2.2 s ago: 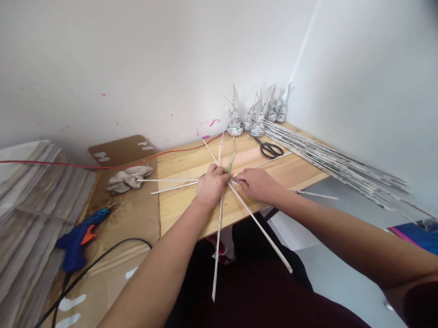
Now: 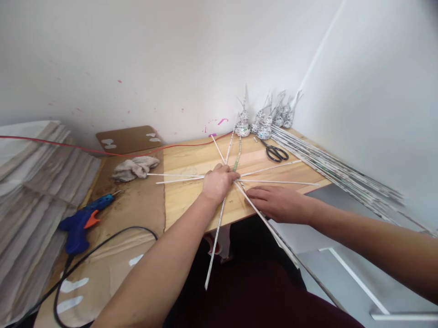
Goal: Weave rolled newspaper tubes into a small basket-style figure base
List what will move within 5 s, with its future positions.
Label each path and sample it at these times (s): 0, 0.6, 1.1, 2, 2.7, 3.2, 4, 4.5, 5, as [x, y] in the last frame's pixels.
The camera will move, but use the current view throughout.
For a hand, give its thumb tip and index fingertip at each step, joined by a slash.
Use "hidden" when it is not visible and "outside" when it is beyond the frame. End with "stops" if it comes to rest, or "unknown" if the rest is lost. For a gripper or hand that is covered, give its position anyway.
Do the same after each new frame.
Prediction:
left hand: [236, 179]/[238, 178] [235, 179]/[239, 178] [234, 180]/[239, 179] [234, 183]/[239, 180] [234, 180]/[236, 176] [236, 184]/[236, 180] [226, 184]/[239, 178] [225, 185]/[233, 183] [228, 184]/[231, 185]
right hand: [259, 208]/[248, 207] [266, 213]/[249, 208] [250, 193]/[243, 189] [229, 197]/[224, 189] [221, 201]/[216, 203] [215, 217]/[206, 214] [238, 184]/[235, 176] stops

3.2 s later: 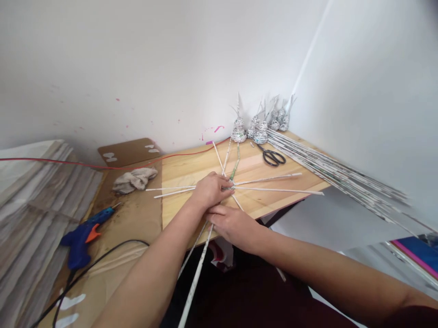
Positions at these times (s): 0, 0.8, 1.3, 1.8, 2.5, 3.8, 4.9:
left hand: [233, 192]/[233, 187] [223, 192]/[235, 185] [221, 193]/[229, 190] [224, 192]/[227, 193] [222, 191]/[225, 191] [224, 190]/[226, 192] [248, 218]/[254, 208]
right hand: [211, 227]/[203, 223] [234, 191]/[232, 184] [235, 191]/[230, 186] [235, 191]/[230, 186] [229, 187]/[227, 187] [232, 188]/[228, 189] [229, 192]/[225, 189]

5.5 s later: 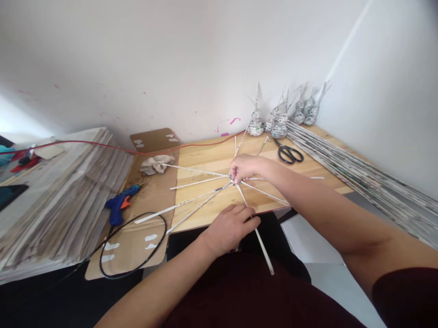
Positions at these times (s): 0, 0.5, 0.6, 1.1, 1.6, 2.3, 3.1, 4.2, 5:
left hand: [251, 227]/[260, 221] [248, 229]/[255, 224] [247, 230]/[254, 227] [198, 196]/[202, 198] [198, 198]/[197, 200] [206, 184]/[213, 178] [224, 179]/[224, 182] [227, 180]/[227, 176] [226, 180]/[226, 178]

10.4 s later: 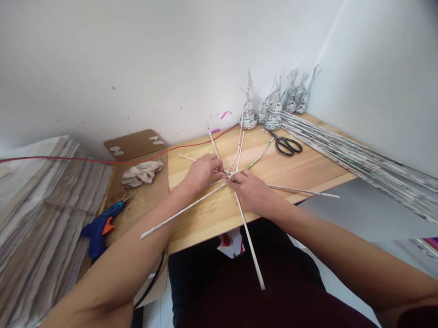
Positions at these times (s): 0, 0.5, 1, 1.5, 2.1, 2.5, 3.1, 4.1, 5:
left hand: [225, 174]/[222, 172] [224, 179]/[223, 183] [222, 177]/[223, 179] unknown
right hand: [235, 190]/[228, 184] [238, 189]/[226, 185] [237, 189]/[228, 187] [240, 190]/[226, 186] [232, 188]/[228, 192] [241, 200]/[233, 202] [249, 176]/[250, 174] [230, 174]/[230, 173] [236, 176]/[232, 173]

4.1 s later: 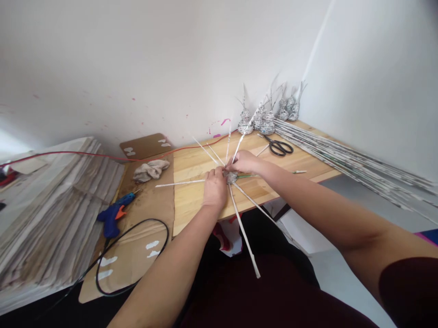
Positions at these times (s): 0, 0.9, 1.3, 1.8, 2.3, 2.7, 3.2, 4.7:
left hand: [224, 176]/[225, 170] [224, 175]/[229, 171] [222, 177]/[227, 168] [224, 178]/[228, 171] [225, 178]/[231, 174] [224, 179]/[230, 176] [226, 177]/[231, 173] [228, 178]/[236, 174]
right hand: [227, 170]/[227, 170] [233, 173]/[230, 171] [231, 168]/[230, 169] [230, 167]/[231, 170] [234, 166]/[231, 164] [232, 167]/[228, 164] [235, 171]/[235, 173] [259, 167]/[256, 169]

